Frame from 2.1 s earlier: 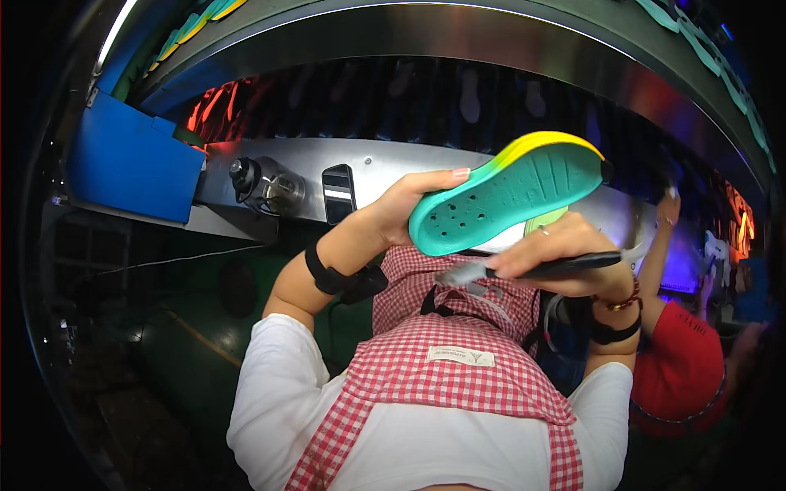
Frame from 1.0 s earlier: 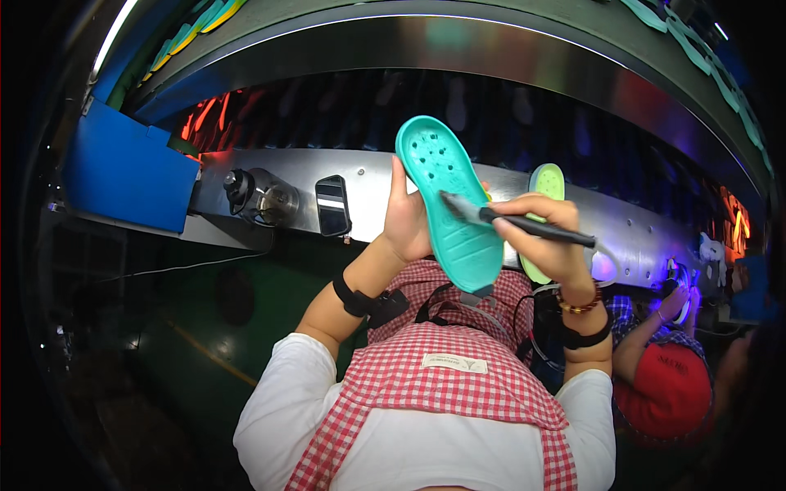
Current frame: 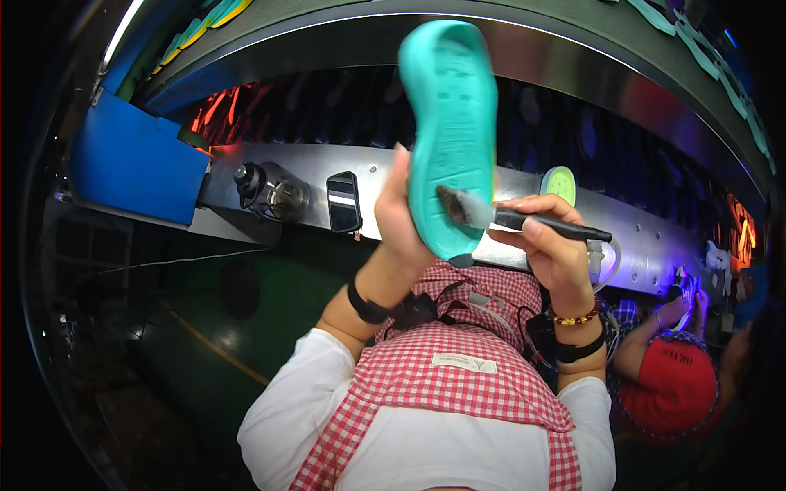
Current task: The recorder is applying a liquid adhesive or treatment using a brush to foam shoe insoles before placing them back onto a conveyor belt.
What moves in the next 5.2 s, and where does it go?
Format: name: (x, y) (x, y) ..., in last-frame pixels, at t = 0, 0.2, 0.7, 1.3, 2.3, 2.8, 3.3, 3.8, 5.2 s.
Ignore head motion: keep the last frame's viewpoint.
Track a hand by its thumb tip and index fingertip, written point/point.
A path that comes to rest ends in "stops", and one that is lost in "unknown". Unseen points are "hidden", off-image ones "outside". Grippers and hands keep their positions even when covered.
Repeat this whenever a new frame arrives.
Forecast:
black-handled glue brush: (522, 221) (503, 258) (520, 248) (524, 273) (514, 224) (593, 219) (586, 214) (601, 224) (602, 240)
teal and yellow foam sole: (451, 141) (452, 147) (464, 127) (486, 219) (447, 164) outside outside outside outside
left hand: (397, 141)/(461, 130) (401, 154)/(456, 134) (402, 137)/(444, 114) (467, 184)/(495, 193) (414, 153)/(450, 154) outside/(255, 5) (273, 10)/(241, 13) outside outside
right hand: (530, 226)/(519, 208) (498, 266)/(489, 248) (512, 262)/(503, 244) (520, 283)/(499, 273) (509, 230)/(502, 212) (598, 218)/(591, 205) (590, 213)/(584, 203) (606, 221)/(604, 212) (607, 240)/(602, 228)

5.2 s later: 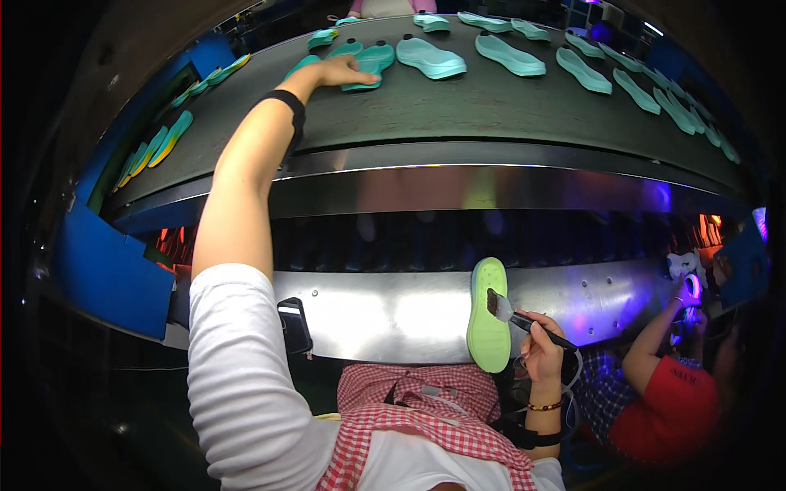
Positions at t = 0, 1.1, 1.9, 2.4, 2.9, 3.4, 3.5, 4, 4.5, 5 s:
black-handled glue brush: (531, 325) (529, 328) (523, 336) (518, 334) (472, 321) (428, 354) (441, 381) (453, 353) (468, 378) (446, 378)
teal and yellow foam sole: (344, 50) (344, 50) (331, 103) (392, 359) (432, 339) (407, 322) (390, 323) (407, 336) (362, 310) (404, 291)
teal and yellow foam sole: (368, 66) (464, 66) (437, 70) (437, 70) (437, 70) hidden hidden hidden hidden hidden
left hand: (379, 84)/(356, 70) (470, 83)/(447, 70) (324, 124)/(312, 121) (372, 351)/(415, 348) (383, 308)/(440, 307) (362, 301)/(405, 294) (345, 301)/(393, 298) (347, 303)/(409, 299) (293, 305)/(358, 285) (346, 317)/(401, 300)
right hand: (535, 325)/(528, 314) (531, 329)/(524, 319) (522, 339)/(524, 318) (519, 343)/(518, 322) (469, 325)/(463, 313) (418, 357)/(414, 343) (431, 386)/(422, 375) (441, 360)/(436, 340) (445, 385)/(435, 373) (436, 387)/(427, 372)

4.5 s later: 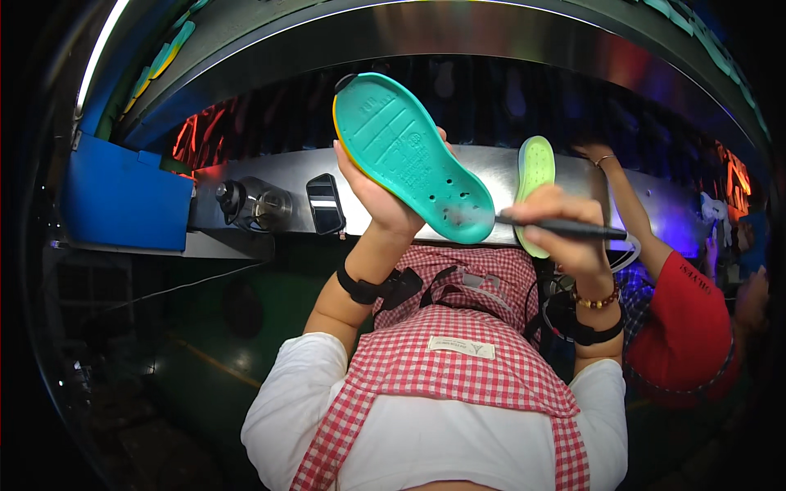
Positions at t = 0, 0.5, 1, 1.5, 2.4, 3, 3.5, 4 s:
black-handled glue brush: (540, 225) (515, 225) (529, 247) (535, 263) (506, 275) (513, 289) (493, 250) (512, 270)
teal and yellow foam sole: (411, 157) (460, 133) (495, 199) (466, 210) (422, 186) (408, 164) (446, 128) (458, 129)
left hand: (334, 144)/(415, 115) (399, 149)/(464, 133) (458, 182)/(487, 195) (423, 171)/(452, 194) (359, 153)/(437, 139) (313, 143)/(426, 111) (390, 146)/(444, 114) (408, 136)/(442, 109)
right hand: (513, 236)/(505, 214) (503, 236)/(493, 216) (522, 267)/(508, 255) (530, 274)/(521, 263) (488, 278)/(481, 263) (496, 297)/(485, 281) (490, 260)/(479, 240) (497, 285)/(488, 265)

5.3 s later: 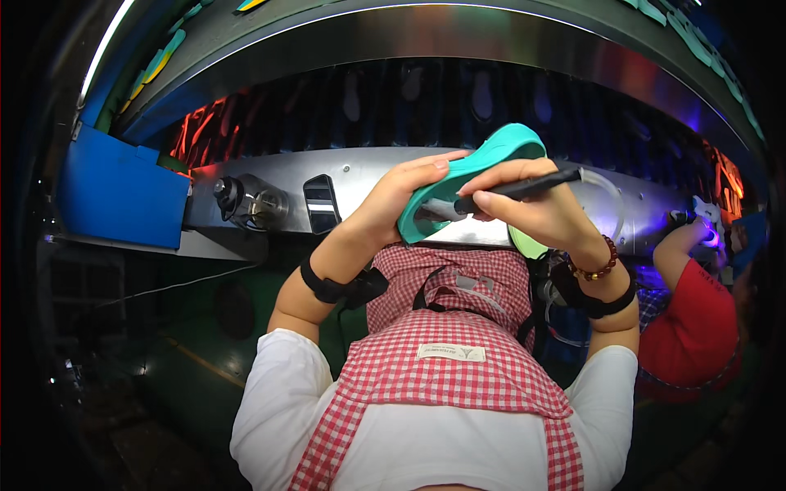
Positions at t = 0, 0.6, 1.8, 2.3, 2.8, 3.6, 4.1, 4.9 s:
black-handled glue brush: (504, 193) (458, 158) (453, 166) (479, 180) (486, 177) (600, 195) (593, 189) (536, 183)
teal and yellow foam sole: (469, 176) (450, 145) (423, 143) (419, 141) (429, 148) outside stops
teal and yellow foam sole: hidden hidden outside outside outside outside outside (481, 198)
left hand: (443, 161)/(466, 154) (427, 143)/(442, 133) (403, 139)/(423, 123) (384, 142)/(414, 133) (401, 148)/(426, 133) outside outside (429, 161)/(494, 165)
right hand: (483, 213)/(469, 196) (439, 162)/(441, 166) (445, 171)/(439, 149) (493, 159)/(460, 171) (488, 159)/(464, 168) (627, 191)/(603, 180) (600, 196)/(594, 180) (533, 185)/(527, 169)

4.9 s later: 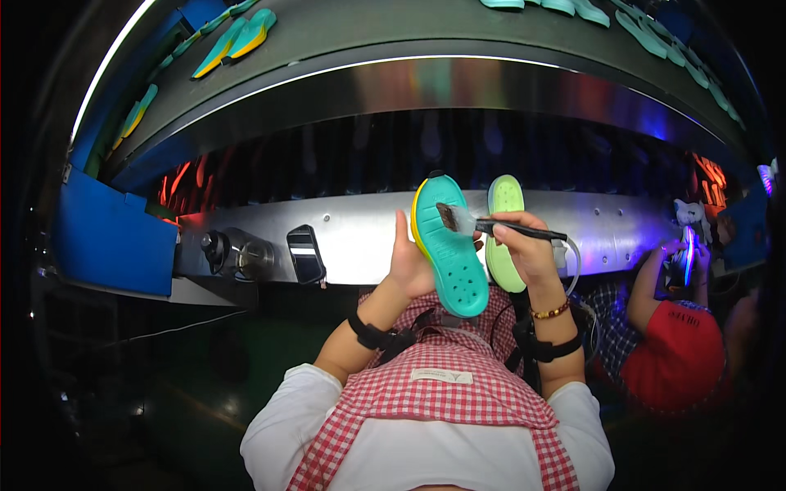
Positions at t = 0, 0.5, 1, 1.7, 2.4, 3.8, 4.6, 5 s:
black-handled glue brush: (501, 227) (463, 220) (486, 244) (503, 283) (497, 276) (506, 256) (492, 289) (486, 252)
teal and yellow foam sole: (450, 245) (451, 236) (443, 241) (374, 208) (441, 183) (438, 255) (396, 224) (404, 181)
left hand: (397, 214)/(460, 211) (403, 209)/(449, 200) (388, 204)/(454, 198) (299, 203)/(374, 162) (380, 208)/(426, 194) (378, 209)/(448, 197) (320, 206)/(401, 176) (347, 183)/(417, 161)
right hand: (497, 230)/(492, 214) (453, 225)/(450, 210) (467, 258)/(457, 241) (485, 296)/(477, 280) (477, 287)/(464, 267) (493, 264)/(488, 245) (481, 301)/(473, 285) (494, 256)/(484, 241)

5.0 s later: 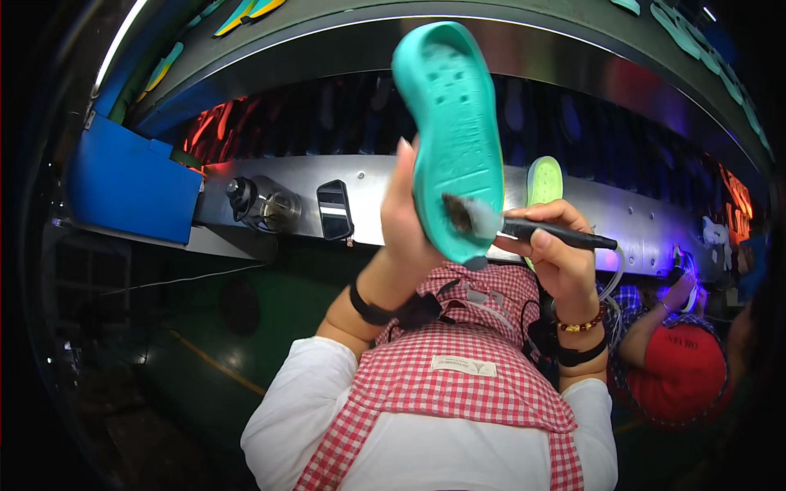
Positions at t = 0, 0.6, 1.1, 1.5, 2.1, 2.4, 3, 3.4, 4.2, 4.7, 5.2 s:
black-handled glue brush: (528, 230) (530, 234) (524, 270) (537, 291) (517, 253) (511, 269) (508, 280) (503, 286) (530, 199) (490, 241) (606, 222)
teal and yellow foam sole: (453, 144) (468, 143) (505, 183) (493, 235) (498, 202) (497, 203) (502, 213) (498, 222) (467, 210) (453, 192) outside
left hand: (394, 139)/(468, 126) (410, 151)/(458, 124) (446, 158)/(493, 158) (477, 208)/(501, 208) (446, 176)/(493, 186) (451, 184)/(487, 195) (454, 194)/(492, 203) (453, 203)/(494, 208) (435, 192)/(469, 196) (429, 182)/(453, 176) (270, 4)/outside
right hand: (536, 235)/(527, 218) (512, 249)/(505, 226) (513, 281)/(506, 265) (533, 291)/(511, 289) (519, 257)/(502, 241) (512, 274)/(503, 262) (519, 282)/(504, 275) (515, 289)/(501, 283) (523, 203)/(521, 184) (492, 234)/(478, 224) (632, 227)/(612, 209)

